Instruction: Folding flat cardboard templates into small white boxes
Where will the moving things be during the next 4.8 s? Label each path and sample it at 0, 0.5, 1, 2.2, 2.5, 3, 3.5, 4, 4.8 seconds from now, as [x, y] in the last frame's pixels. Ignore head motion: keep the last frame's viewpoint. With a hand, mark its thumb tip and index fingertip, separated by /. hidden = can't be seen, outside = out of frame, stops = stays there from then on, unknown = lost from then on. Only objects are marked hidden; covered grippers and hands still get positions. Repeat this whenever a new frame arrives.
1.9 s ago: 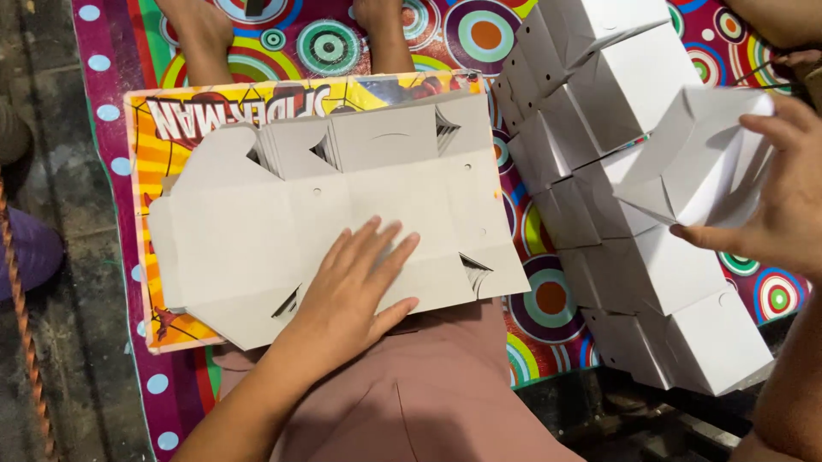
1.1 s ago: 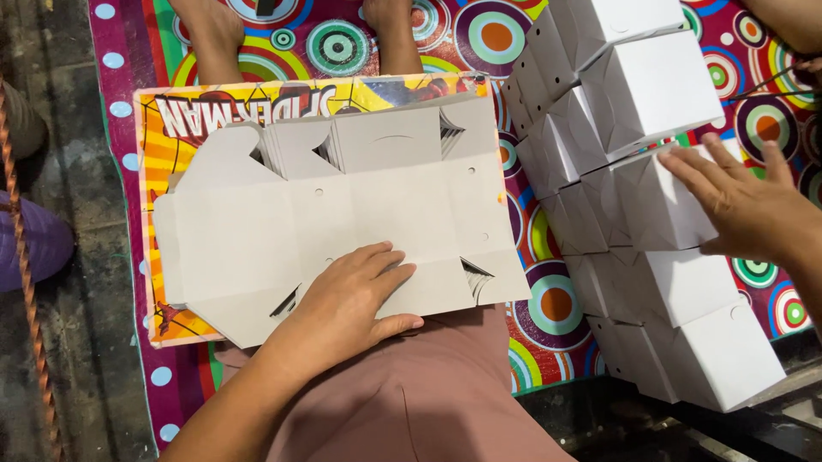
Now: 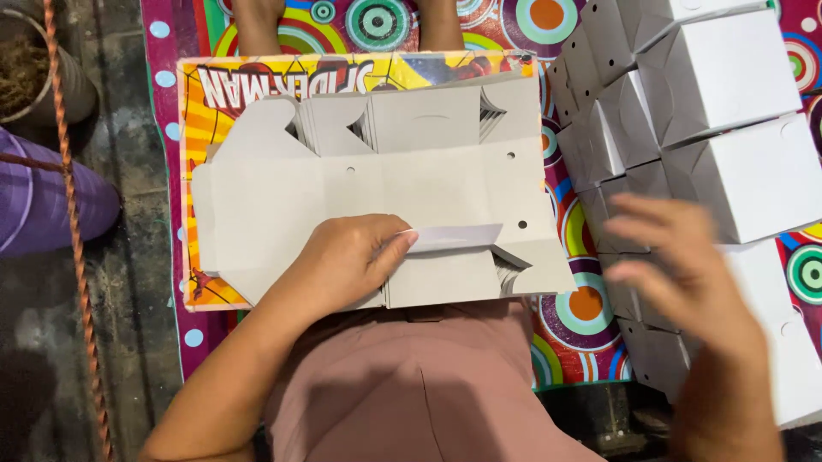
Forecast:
white cardboard box template: [379, 200] [371, 196] [373, 197] [364, 201] [389, 192] [404, 191] [405, 198] [411, 201] [425, 225]
left hand: [409, 237]/[398, 252] [392, 219]/[383, 237] [410, 238]/[410, 246] [353, 266]/[308, 226] [398, 235]/[374, 206] [434, 248]/[417, 237] [424, 281]/[400, 263] [273, 263]/[362, 220] [380, 288]/[418, 242]
right hand: [616, 265]/[618, 221] [589, 258]/[567, 254] [525, 226]/[511, 227] [528, 240]/[535, 223] [514, 232]/[518, 217] [491, 247]/[489, 242] [485, 272]/[483, 252] [492, 277]/[532, 187] [474, 242]/[460, 176]

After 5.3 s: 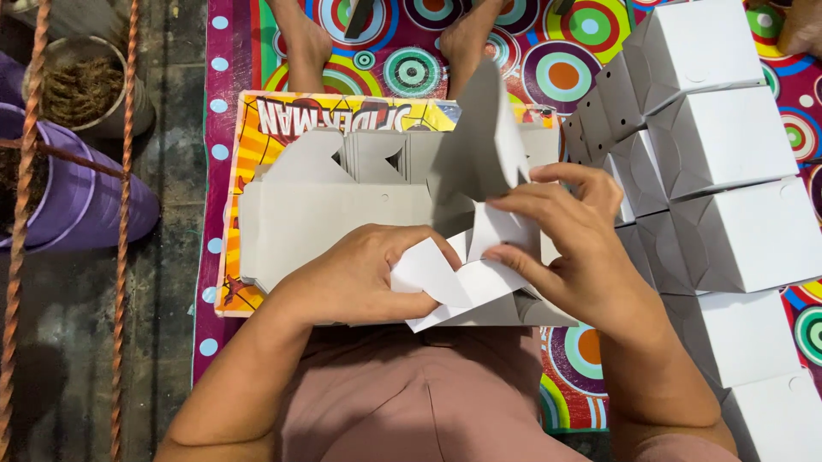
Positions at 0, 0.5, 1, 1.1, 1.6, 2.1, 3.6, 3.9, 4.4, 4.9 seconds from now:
white cardboard box template: [469, 250] [466, 257] [465, 257] [466, 258] [471, 254] [484, 223] [431, 199] [418, 211] [453, 252] [451, 248]
left hand: [427, 302]/[454, 271] [449, 294]/[433, 270] [449, 265]/[431, 254] [453, 258]/[431, 256] [457, 239]/[438, 245] [386, 230]/[367, 191] [392, 236]/[414, 208] [402, 260]/[405, 202] [447, 317]/[396, 240] [445, 311]/[405, 240]
right hand: [487, 253]/[496, 204] [484, 324]/[473, 245] [485, 320]/[484, 248] [486, 317]/[489, 243] [487, 310]/[503, 233] [486, 290]/[561, 230] [473, 256]/[487, 225] [479, 294]/[509, 235] [490, 232]/[476, 212] [509, 239]/[485, 236]

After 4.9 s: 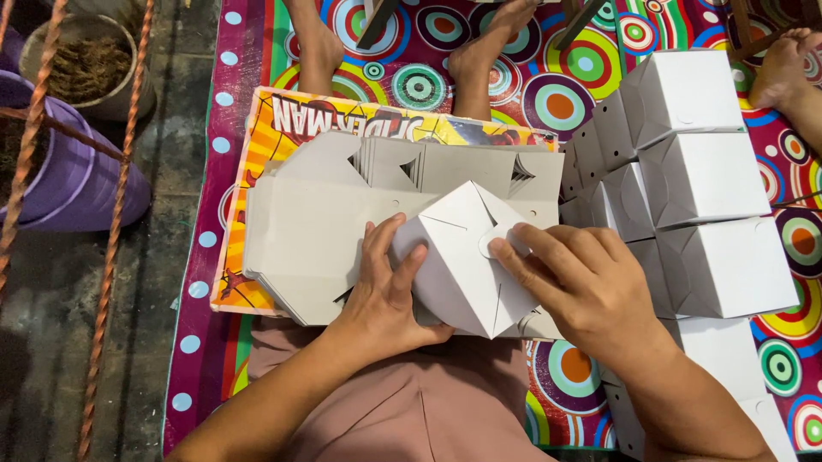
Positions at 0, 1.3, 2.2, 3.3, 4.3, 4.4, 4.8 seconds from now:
white cardboard box template: [469, 257] [504, 257] [531, 213] hidden [752, 361] [748, 350] [744, 347]
white cardboard box template: [344, 234] [344, 234] [344, 234] [344, 234] [344, 234] [344, 234] [447, 219]
left hand: [448, 320]/[428, 246] [464, 339]/[421, 210] [465, 302]/[444, 196] [498, 325]/[524, 267] [452, 333]/[452, 304] [451, 330]/[447, 306] [442, 280]/[440, 281]
right hand: [531, 252]/[507, 247] [542, 331]/[533, 204] [484, 310]/[572, 195] unknown

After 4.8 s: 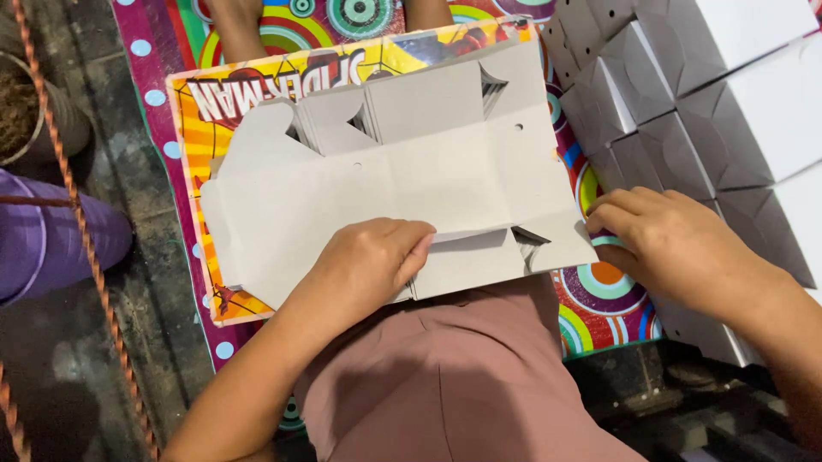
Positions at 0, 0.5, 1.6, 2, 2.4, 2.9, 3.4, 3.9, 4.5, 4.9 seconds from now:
white cardboard box template: [389, 190] [392, 186] [394, 172] [391, 180] [395, 195] [406, 197] [417, 177] [437, 179] [443, 178] [453, 178]
left hand: [425, 242]/[425, 242] [437, 223]/[434, 227] [446, 210]/[436, 224] [463, 239]/[452, 244] [430, 374]/[426, 344] [395, 235]/[356, 194] [437, 223]/[447, 200] [463, 240]/[465, 195] [446, 227]/[453, 206] [464, 226]/[456, 205]
right hand: [603, 254]/[594, 230] [543, 213]/[540, 209] [540, 188]/[533, 193] [514, 228]/[500, 233] [545, 199]/[593, 177] [538, 211]/[574, 192] [509, 211]/[525, 204] [503, 227]/[518, 217] [504, 229]/[512, 182] [520, 209]/[522, 209]

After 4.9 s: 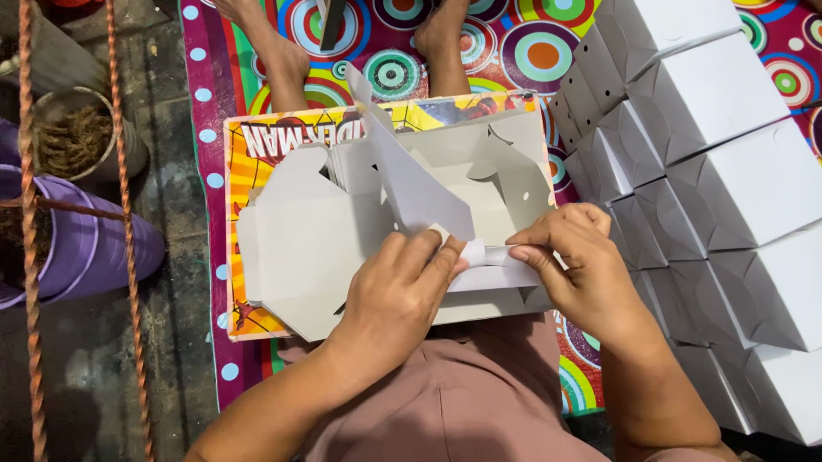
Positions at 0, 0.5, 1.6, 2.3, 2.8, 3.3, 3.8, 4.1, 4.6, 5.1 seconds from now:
white cardboard box template: [456, 216] [455, 211] [401, 227] [401, 211] [446, 232] [458, 217] [456, 215] [468, 216] [474, 220] [474, 228]
left hand: [463, 256]/[457, 238] [466, 252]/[458, 242] [329, 282]/[364, 303] [467, 186]/[492, 90] [397, 267]/[409, 188] [407, 248]/[403, 256] [411, 214]/[402, 225] [450, 221]/[431, 239] [470, 218]/[462, 232] [477, 238]/[472, 256]
right hand: [515, 248]/[516, 248] [512, 238]/[509, 228] [601, 224]/[593, 213] [482, 284]/[475, 236] [477, 291]/[498, 237] [547, 218]/[569, 151] [582, 206]/[609, 160] [540, 217]/[574, 174] [504, 240]/[519, 197] [512, 246]/[541, 201]

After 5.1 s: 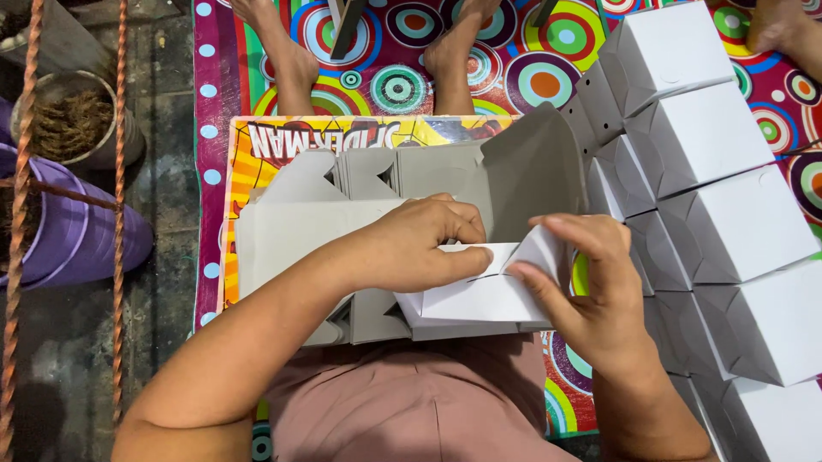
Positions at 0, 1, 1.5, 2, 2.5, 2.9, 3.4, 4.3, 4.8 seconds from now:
white cardboard box template: [482, 246] [474, 251] [459, 241] [440, 234] [446, 242] [446, 246] [446, 254] [438, 235] [424, 229]
left hand: [484, 257]/[476, 274] [467, 257]/[464, 183] [375, 234]/[379, 237] [346, 208]/[353, 212] [416, 238]/[392, 221] [420, 246]/[387, 225] [432, 266]/[400, 237] [338, 247]/[431, 219] [335, 240]/[407, 234]
right hand: [517, 267]/[549, 226] [485, 347]/[500, 251] [473, 314]/[492, 230] [451, 299]/[470, 243] [451, 314]/[465, 260] [451, 320]/[467, 257] [447, 327]/[461, 263] [444, 315]/[485, 268] [544, 233]/[584, 167]

